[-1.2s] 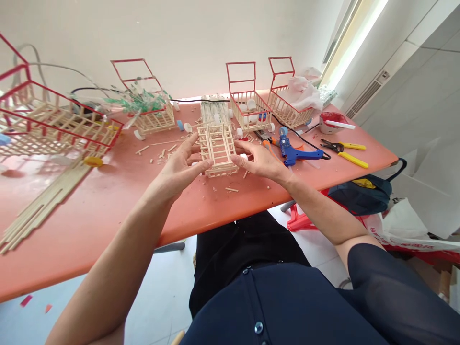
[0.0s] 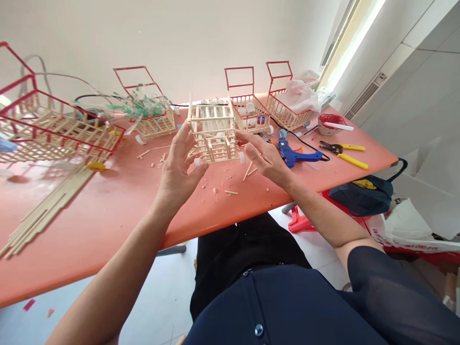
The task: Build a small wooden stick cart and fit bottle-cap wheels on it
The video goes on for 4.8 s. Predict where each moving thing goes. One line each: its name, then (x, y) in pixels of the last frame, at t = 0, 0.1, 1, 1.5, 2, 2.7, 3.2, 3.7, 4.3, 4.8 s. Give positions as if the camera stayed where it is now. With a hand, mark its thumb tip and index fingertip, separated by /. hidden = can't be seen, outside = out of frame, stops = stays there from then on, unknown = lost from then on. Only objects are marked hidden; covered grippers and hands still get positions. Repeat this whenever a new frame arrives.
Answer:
unpainted wooden stick cart: (215, 132) (216, 133) (214, 139) (219, 144) (220, 150) stops
stick axle with white bottle-cap wheels: hidden hidden hidden hidden hidden hidden hidden (159, 117) (231, 157) (233, 160)
left hand: (214, 163)/(191, 122) (214, 164)/(192, 122) (211, 172)/(193, 136) (211, 176)/(198, 140) (207, 180)/(200, 151) unknown
right hand: (241, 144)/(227, 132) (243, 145)/(228, 133) (240, 149)/(229, 140) (236, 155)/(238, 142) (239, 156)/(238, 152) (240, 154)/(240, 152) (241, 155)/(240, 152) (261, 139)/(255, 122) (250, 155)/(246, 145) (253, 158)/(249, 147)

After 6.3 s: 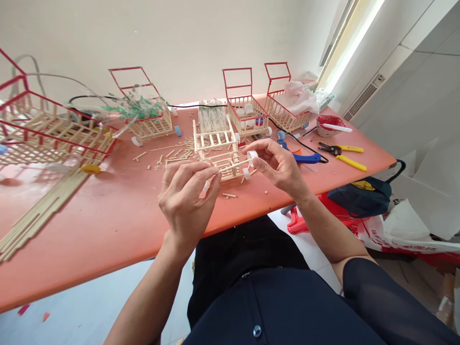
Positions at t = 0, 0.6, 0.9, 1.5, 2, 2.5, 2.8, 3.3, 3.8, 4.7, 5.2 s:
stick axle with white bottle-cap wheels: (229, 166) (198, 162) (137, 159) (169, 178) stops
blue hot glue gun: (303, 158) (303, 158) (303, 158) (303, 158) (303, 158) (303, 158) (303, 158) (303, 158) (288, 154) (281, 145) (268, 153)
left hand: (216, 173)/(222, 173) (185, 168)/(182, 167) (141, 168)/(136, 168) (185, 173)/(177, 165) (219, 170)/(215, 168) (215, 170)/(219, 169) (215, 171)/(219, 170) (197, 171)/(198, 166) (203, 172)/(198, 160) (219, 169)/(216, 154) (222, 168)/(226, 168)
right hand: (250, 161)/(245, 153) (261, 162)/(248, 147) (285, 146)/(281, 144) (241, 161)/(239, 160) (235, 165)/(234, 162) (232, 168)/(228, 163) (232, 168)/(231, 166) (279, 156)/(273, 148) (298, 160)/(294, 152) (283, 158)/(284, 166) (270, 165)/(283, 175)

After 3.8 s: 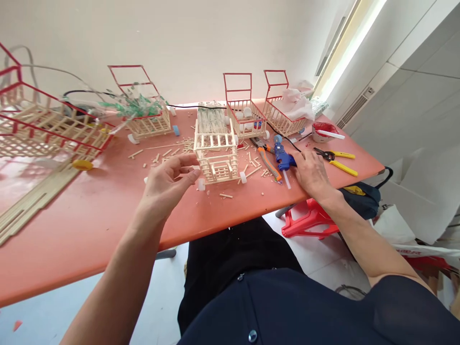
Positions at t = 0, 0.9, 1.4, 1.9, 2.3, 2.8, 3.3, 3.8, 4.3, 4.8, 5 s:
blue hot glue gun: (285, 157) (281, 147) (268, 154) (264, 154) (264, 154) (264, 154) (279, 148) (283, 152) (282, 153) (285, 153) (287, 150)
left hand: (200, 171)/(196, 160) (217, 169)/(215, 154) (219, 168)/(224, 168) stops
right hand: (294, 164)/(290, 155) (281, 160)/(280, 168) (268, 166)/(279, 177) (263, 168)/(278, 176) (262, 168)/(279, 175) (262, 169)/(279, 176) (281, 161)/(285, 174) (283, 163)/(293, 175) (282, 163)/(294, 174) (285, 164)/(294, 176) (286, 162)/(286, 175)

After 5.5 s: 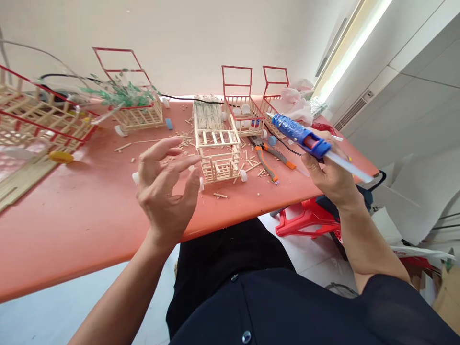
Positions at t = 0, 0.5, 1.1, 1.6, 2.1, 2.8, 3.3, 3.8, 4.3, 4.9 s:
stick axle with white bottle-cap wheels: (156, 173) (156, 173) (156, 173) (155, 172) (98, 132) (215, 104) (206, 116) (230, 152) (229, 162) (233, 163)
blue hot glue gun: (302, 137) (286, 160) (283, 162) (292, 160) stops
left hand: (198, 167)/(202, 158) (143, 164)/(142, 147) (148, 181)/(133, 158) (152, 181)/(150, 168) (123, 159)/(115, 143) (182, 124)/(165, 85) (185, 146)/(163, 124) (208, 175)/(199, 163) (203, 177)/(205, 168) (205, 178)/(203, 169)
right hand: (299, 155)/(293, 134) (292, 166)/(286, 150) (292, 169)/(288, 152) (285, 156)/(284, 134) (288, 93)/(266, 98) (276, 132)/(284, 74) (249, 141)/(250, 114) (257, 162)/(258, 141) (251, 171)/(250, 155) (252, 169)/(252, 155)

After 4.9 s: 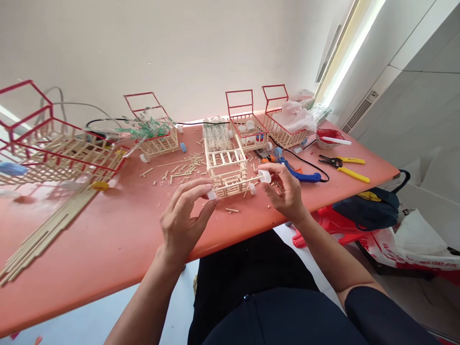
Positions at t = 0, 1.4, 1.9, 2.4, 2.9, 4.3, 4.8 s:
left hand: (216, 196)/(213, 188) (217, 197)/(212, 188) (159, 190)/(150, 221) (214, 197)/(203, 189) (223, 193)/(221, 187) (223, 193)/(226, 190) (222, 193)/(224, 190)

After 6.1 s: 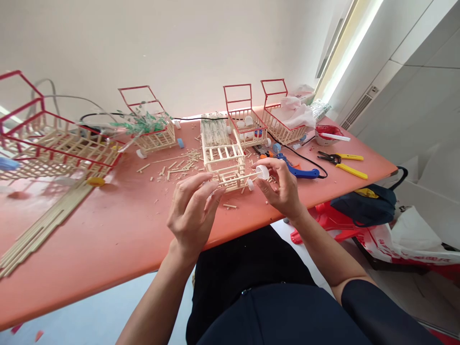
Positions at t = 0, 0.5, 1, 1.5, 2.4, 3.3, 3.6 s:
right hand: (255, 180)/(256, 166) (252, 179)/(253, 168) (244, 184)/(248, 171) (242, 185)/(249, 173) (241, 184)/(249, 175) (241, 184)/(251, 177) (240, 183)/(251, 178)

